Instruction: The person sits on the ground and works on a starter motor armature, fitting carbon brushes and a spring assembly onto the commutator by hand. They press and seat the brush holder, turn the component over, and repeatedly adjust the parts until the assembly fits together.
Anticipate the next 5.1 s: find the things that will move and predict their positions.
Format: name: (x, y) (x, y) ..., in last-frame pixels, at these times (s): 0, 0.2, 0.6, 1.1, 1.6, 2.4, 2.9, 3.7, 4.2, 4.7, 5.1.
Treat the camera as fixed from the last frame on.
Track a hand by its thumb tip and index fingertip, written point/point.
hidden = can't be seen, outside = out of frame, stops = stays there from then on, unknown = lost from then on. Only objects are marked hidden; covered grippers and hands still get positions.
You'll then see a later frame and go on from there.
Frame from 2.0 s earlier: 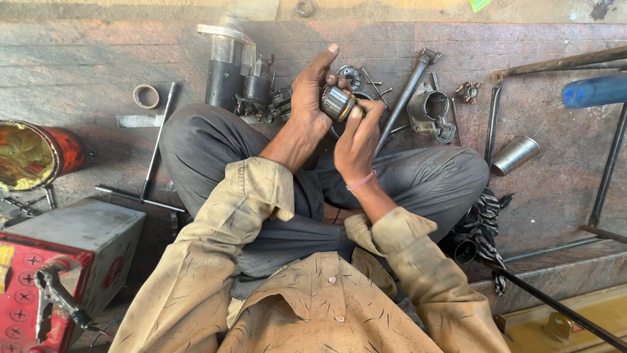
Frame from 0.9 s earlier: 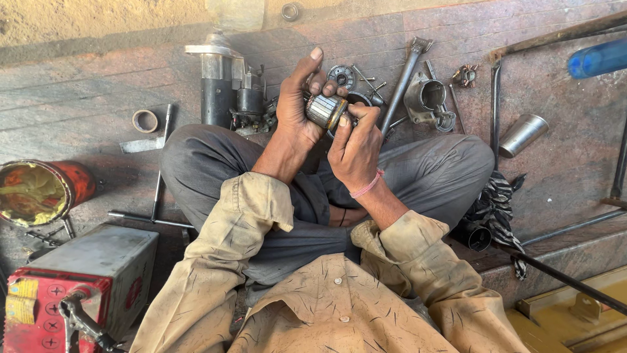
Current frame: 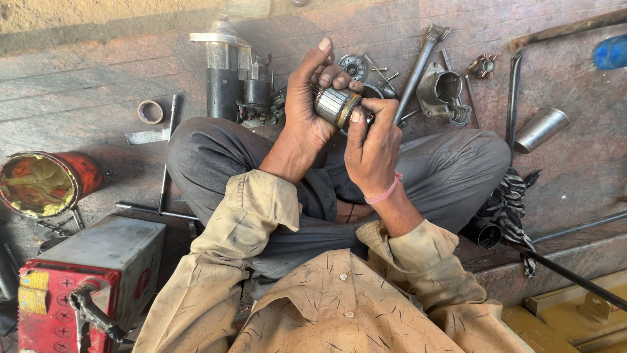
steel starter armature with copper commutator: (338, 106) (339, 107) (339, 106) (340, 107) (342, 108) (345, 112) (348, 115) (346, 113) (352, 119) stops
small scrap of brown sandpaper: (364, 115) (365, 118) (365, 115) (369, 118) (368, 118) hidden hidden (384, 103) (418, 101) (404, 115) (375, 126)
left hand: (323, 44)/(323, 61) (322, 43)/(325, 60) (322, 47)/(323, 62) (325, 50)/(326, 63) (325, 50)/(328, 64) (332, 52)/(328, 75) (333, 53)/(329, 73) (336, 54)/(331, 77) (343, 58)/(338, 77) (340, 56)/(341, 72) (337, 58)/(334, 76)
right hand: (356, 111)/(365, 103) (352, 118)/(365, 102) (353, 116)/(361, 99) (356, 118)/(369, 106) (357, 119)/(366, 105) (361, 115)/(371, 108) (387, 111)/(382, 102) (366, 118)/(368, 107) (398, 92)/(409, 95) (388, 127)/(415, 100) (359, 138)/(384, 118)

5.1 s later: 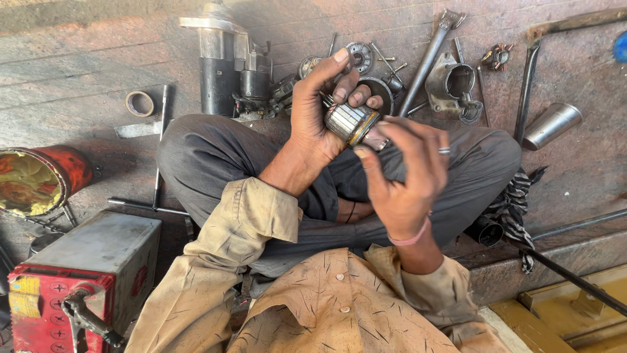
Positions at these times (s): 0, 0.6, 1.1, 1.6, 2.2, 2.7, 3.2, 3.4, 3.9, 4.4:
steel starter armature with copper commutator: (352, 124) (336, 110) (340, 121) (339, 119) (336, 117) (336, 116) (336, 116) (336, 114) (342, 120) (342, 121)
small scrap of brown sandpaper: (377, 137) hidden hidden hidden (362, 125) hidden hidden hidden hidden hidden
left hand: (337, 56)/(333, 76) (327, 48)/(317, 70) (334, 56)/(323, 75) (332, 56)/(318, 74) (324, 52)/(311, 79) (329, 55)/(315, 77) (327, 54)/(315, 77) (324, 52)/(319, 70) (332, 58)/(330, 75) (341, 60)/(333, 82)
right hand: (359, 149)/(388, 129) (359, 114)/(361, 108) (365, 125)/(365, 117) (378, 110)/(371, 111) (362, 122)/(365, 113) (364, 107)/(356, 119) (363, 107)/(357, 121) (360, 112)/(355, 120) (371, 120)/(368, 119) (368, 111)/(360, 118)

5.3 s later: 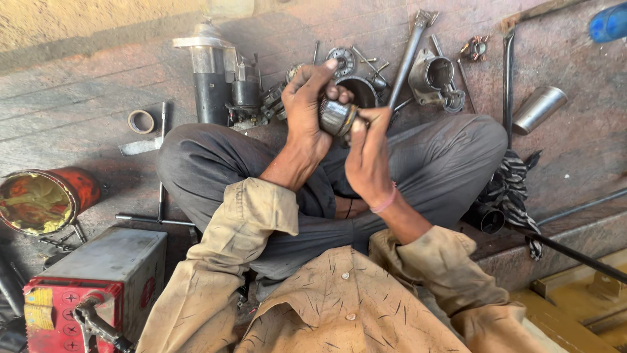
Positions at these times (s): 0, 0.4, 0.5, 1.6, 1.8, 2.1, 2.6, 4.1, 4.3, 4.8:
steel starter armature with copper commutator: (337, 118) (335, 115) (335, 116) (317, 102) (312, 101) (322, 107) (311, 103) (340, 124) (345, 129) (347, 132)
left hand: (331, 64)/(322, 82) (327, 68)/(318, 84) (331, 70)/(322, 84) (306, 49)/(299, 76) (302, 52)/(296, 77) (321, 66)/(301, 75) (268, 42)/(292, 62) (318, 55)/(330, 85) (335, 68)/(339, 93) (336, 72)/(337, 94)
right hand: (362, 119)/(363, 114) (359, 107)/(355, 113) (357, 109)/(355, 120) (333, 108)/(333, 94) (329, 102)/(335, 91) (343, 95)/(333, 104) (334, 105)/(342, 94) (358, 137)/(366, 129) (369, 131)/(365, 131) (362, 142)/(369, 132)

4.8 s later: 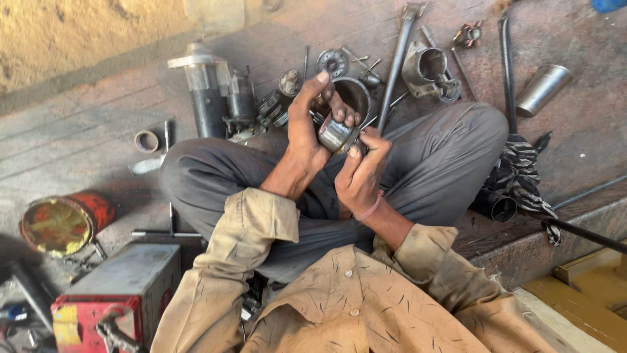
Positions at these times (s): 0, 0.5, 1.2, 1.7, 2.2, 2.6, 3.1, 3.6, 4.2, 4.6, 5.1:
steel starter armature with copper commutator: (338, 134) (344, 134) (336, 137) (337, 131) (345, 133) (337, 124) (329, 123) (336, 126) (327, 123) (327, 124) (333, 125)
left hand: (320, 76)/(325, 97) (348, 84)/(335, 100) (340, 89)/(320, 101) (342, 87)/(318, 100) (355, 84)/(329, 96) (331, 76)/(327, 90) (318, 76)/(311, 98) (329, 82)/(318, 101) (308, 78)/(308, 96) (311, 83)/(311, 99) (322, 79)/(323, 93)
right hand: (354, 143)/(361, 132) (372, 136)/(364, 139) (354, 149)/(365, 136) (360, 129)/(353, 126) (368, 131)/(365, 134) (361, 126)/(365, 120) (342, 133)/(351, 123) (358, 117)/(354, 124) (340, 130)/(346, 121) (336, 134)/(345, 122) (344, 123)/(343, 133)

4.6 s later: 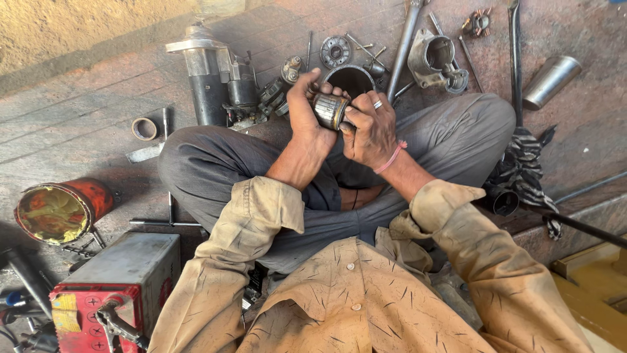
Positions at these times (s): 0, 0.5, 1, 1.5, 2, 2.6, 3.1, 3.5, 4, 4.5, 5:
steel starter armature with copper commutator: (331, 111) (338, 112) (323, 108) (328, 103) (326, 105) (339, 109) (333, 114) (334, 115) (314, 98) (313, 98) (303, 104)
left hand: (315, 67)/(315, 85) (328, 63)/(329, 78) (295, 49)/(306, 70) (299, 42)/(320, 62) (291, 51)/(311, 70) (308, 46)/(321, 71) (307, 59)/(317, 81) (311, 60)/(322, 78) (295, 48)/(301, 69) (289, 48)/(302, 70) (262, 58)/(283, 74)
right hand: (341, 122)/(350, 109) (348, 111)/(348, 121) (342, 117)/(352, 105) (340, 97)/(336, 106) (337, 111)/(346, 100) (357, 102)/(361, 96) (350, 118)/(360, 104) (354, 108)/(349, 119) (327, 104)/(338, 90) (327, 106)/(328, 89) (332, 97)/(332, 96)

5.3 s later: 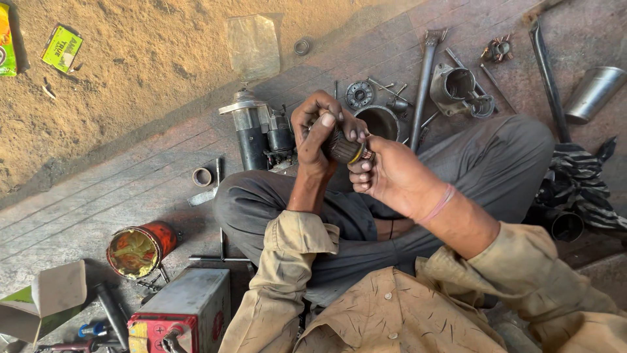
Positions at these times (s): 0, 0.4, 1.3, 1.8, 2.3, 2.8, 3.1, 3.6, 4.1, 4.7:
steel starter armature with copper commutator: (345, 146) (340, 141) (344, 145) (344, 147) (350, 142) (357, 140) (356, 143) (367, 141) (360, 142) (345, 129)
left hand: (328, 113)/(333, 119) (316, 99)/(320, 117) (327, 105)/(325, 120) (328, 105)/(326, 119) (341, 99)/(333, 114) (339, 97)/(340, 111) (339, 100)/(344, 111) (361, 97)/(358, 110) (346, 96)/(347, 110) (333, 96)/(334, 104)
right hand: (364, 137)/(366, 150) (355, 143)/(364, 133) (368, 138)/(370, 133) (362, 153)/(367, 143) (370, 140)/(367, 142) (374, 136)/(374, 140) (373, 152)/(379, 147) (384, 145)/(383, 148) (379, 135)/(374, 153) (430, 137)/(440, 127)

